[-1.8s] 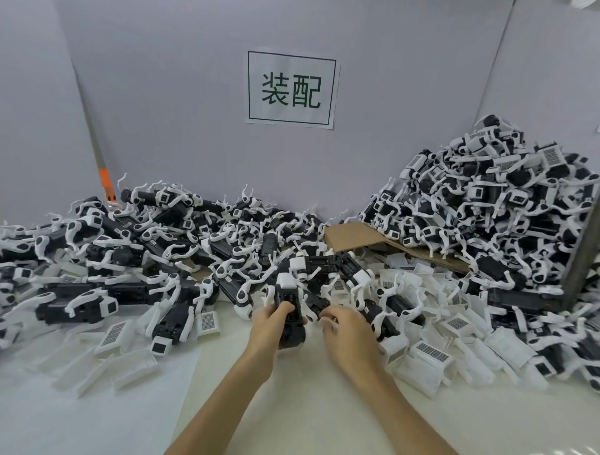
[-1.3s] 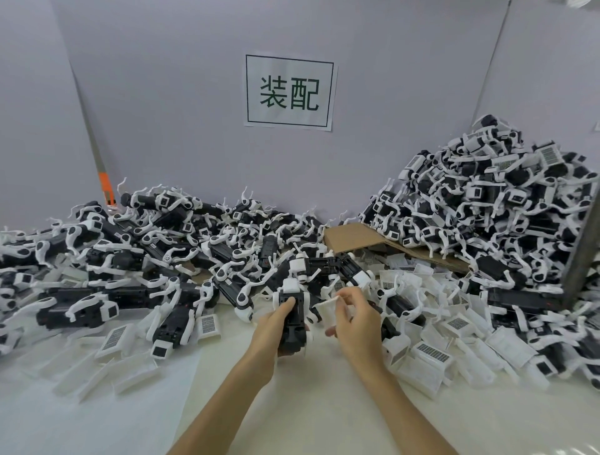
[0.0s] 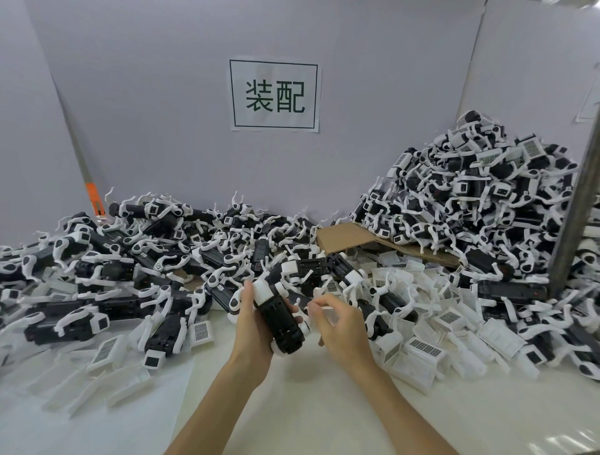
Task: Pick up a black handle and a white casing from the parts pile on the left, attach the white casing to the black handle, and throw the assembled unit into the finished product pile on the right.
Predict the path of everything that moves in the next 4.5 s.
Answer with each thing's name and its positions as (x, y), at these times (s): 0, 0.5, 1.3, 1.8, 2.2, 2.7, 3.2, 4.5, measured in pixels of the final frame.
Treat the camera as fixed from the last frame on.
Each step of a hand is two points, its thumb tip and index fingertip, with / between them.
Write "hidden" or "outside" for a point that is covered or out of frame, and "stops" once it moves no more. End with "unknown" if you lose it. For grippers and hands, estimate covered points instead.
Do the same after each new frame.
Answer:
black handle body with white legs: (279, 321) (291, 320) (293, 327) (282, 324) (273, 320) (298, 329) (297, 330) (304, 319)
white casing with grid label: (323, 311) (338, 306) (326, 315) (313, 322) (320, 308) (303, 310) (299, 309) (303, 313)
left hand: (251, 279)/(291, 300) (273, 289)/(299, 303) (316, 323)/(315, 321) (302, 318)/(301, 320) (292, 309)/(294, 317) (282, 296)/(317, 318) (281, 294)/(318, 312) (320, 323)/(319, 307)
right hand: (312, 303)/(307, 309) (323, 299)/(323, 302) (311, 310)/(311, 313) (310, 311)/(315, 316) (325, 308)/(318, 304) (311, 313)/(311, 311) (307, 317)/(302, 301) (301, 305)/(302, 298)

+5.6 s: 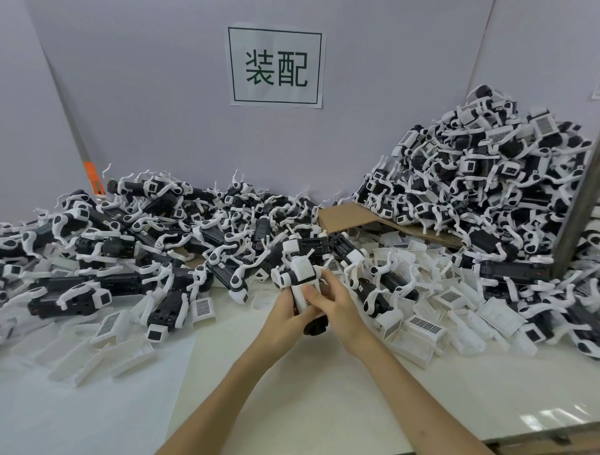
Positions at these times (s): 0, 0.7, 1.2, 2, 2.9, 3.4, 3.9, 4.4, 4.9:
black handle body with white legs: (307, 298) (295, 295) (311, 304) (315, 314) hidden hidden hidden hidden hidden
white casing with grid label: (306, 293) (294, 292) (311, 302) (320, 304) hidden hidden hidden hidden hidden
black handle body with white legs: (312, 246) (312, 246) (312, 246) (312, 246) (305, 241) (308, 242) (268, 260) (224, 253) (234, 255)
left hand: (325, 301)/(333, 287) (290, 268)/(304, 272) (332, 314)/(326, 292) (236, 274)/(261, 283) (249, 280)/(268, 285) (261, 281)/(279, 287) (283, 270)/(258, 262) (233, 258)/(218, 267) (245, 257)/(241, 265)
right hand: (302, 285)/(299, 272) (299, 290)/(299, 268) (322, 267)/(311, 268) (326, 271)/(312, 276) (287, 250)/(295, 229) (299, 243)/(295, 229) (269, 242)/(270, 229) (259, 323)/(255, 310) (307, 269)/(300, 279)

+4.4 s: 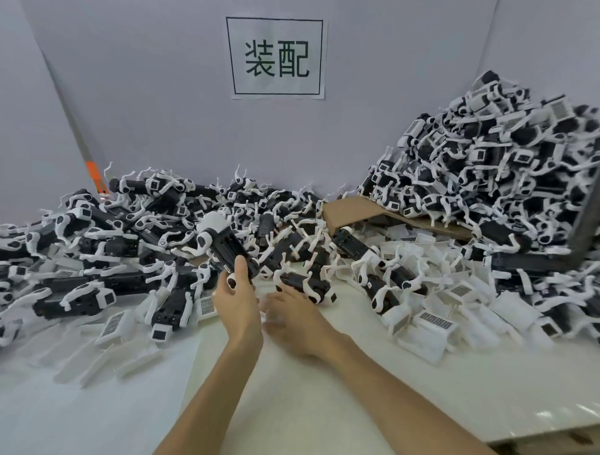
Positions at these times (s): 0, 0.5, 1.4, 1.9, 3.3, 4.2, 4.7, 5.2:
black handle body with white legs: (228, 250) (237, 252) (274, 280) (276, 288) (271, 285) (270, 286) (276, 287) (269, 287)
white casing with grid label: hidden (304, 286) (316, 266) (300, 277) (299, 276) (297, 267) (293, 278) (287, 279)
left hand: (236, 255)/(222, 265) (249, 254)/(246, 262) (294, 275)/(280, 278) (278, 269)/(274, 274) (274, 269)/(274, 269) (276, 266)/(283, 273) (292, 263)/(299, 274) (285, 268)/(275, 273)
right hand: (265, 320)/(260, 308) (312, 265)/(306, 275) (315, 268)/(321, 266) (298, 289)/(300, 261) (288, 275)/(296, 270) (287, 275)/(301, 261) (279, 277)/(289, 274) (276, 284)/(279, 276)

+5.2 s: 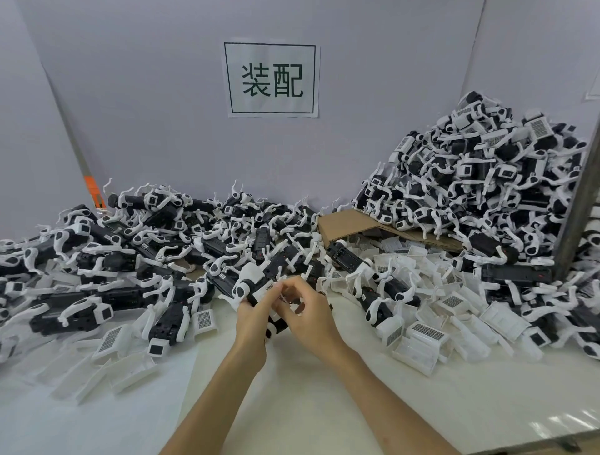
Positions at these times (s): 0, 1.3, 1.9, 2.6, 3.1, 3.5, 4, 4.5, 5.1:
white casing with grid label: (282, 293) (269, 293) (282, 294) (281, 293) (279, 293) (272, 295) (272, 295) (271, 297) (275, 291)
left hand: (280, 281)/(271, 286) (282, 280)/(283, 283) (283, 279)/(279, 291) (283, 281)/(278, 294) (276, 283)/(277, 292) (285, 276)/(283, 279) (286, 280)/(286, 280) (289, 285)/(284, 283) (274, 271)/(292, 284)

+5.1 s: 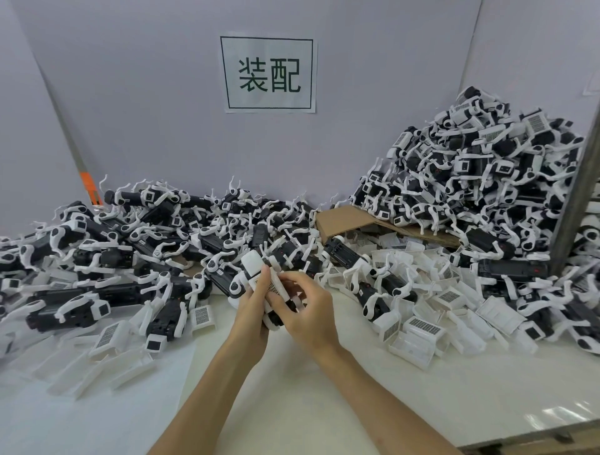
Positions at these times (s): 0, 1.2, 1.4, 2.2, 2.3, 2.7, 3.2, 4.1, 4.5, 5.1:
black handle body with white legs: (268, 292) (282, 282) (283, 284) (295, 277) (295, 278) (295, 277) (293, 277) (302, 284) (291, 282) (271, 287)
white casing with grid label: (272, 286) (281, 276) (281, 279) (300, 271) (301, 272) (298, 272) (294, 273) (303, 281) (291, 280) (271, 282)
left hand: (271, 267)/(290, 279) (279, 275)/(290, 274) (282, 281)/(289, 275) (293, 283)/(290, 263) (294, 282)/(288, 262) (287, 278)/(284, 262) (296, 283)/(298, 266) (302, 295)/(304, 272) (297, 288)/(298, 275) (271, 275)/(278, 276)
right hand: (269, 289)/(275, 277) (282, 279)/(282, 275) (287, 279)/(281, 278) (306, 267)/(281, 271) (305, 266)/(280, 270) (306, 268)/(282, 270) (298, 272)/(283, 276) (292, 284)/(285, 282) (297, 272)/(286, 282) (278, 288)/(271, 276)

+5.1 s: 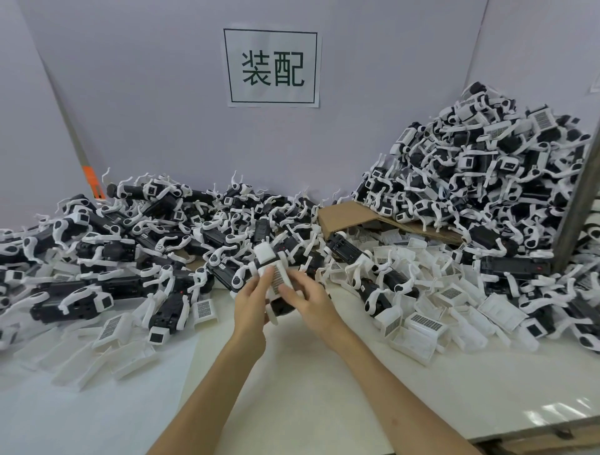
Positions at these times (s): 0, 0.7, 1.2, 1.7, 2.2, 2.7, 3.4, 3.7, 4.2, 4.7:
black handle body with white legs: (274, 281) (283, 274) (458, 30) hidden hidden hidden hidden hidden hidden hidden
white casing with grid label: (274, 277) (281, 266) hidden hidden hidden hidden hidden hidden hidden hidden
black handle with white legs and casing: hidden hidden (299, 287) (299, 287) (290, 288) (311, 305) (315, 305) (305, 305) (286, 274) (280, 264)
left hand: (274, 269)/(280, 271) (224, 281)/(248, 291) (220, 293)/(237, 290) (234, 290)/(250, 289) (236, 293)/(249, 291) (255, 293)/(262, 292) (319, 311)/(304, 296) (316, 308)/(299, 298) (280, 271)/(286, 280) (272, 268)/(292, 272)
right hand: (280, 282)/(274, 271) (289, 269)/(277, 274) (452, 77)/(427, 94) (312, 217)/(313, 208) (271, 290)/(272, 254) (303, 310)/(301, 302) (402, 271)/(402, 254) (377, 283)/(389, 258) (391, 272)/(374, 261) (388, 317)/(379, 300)

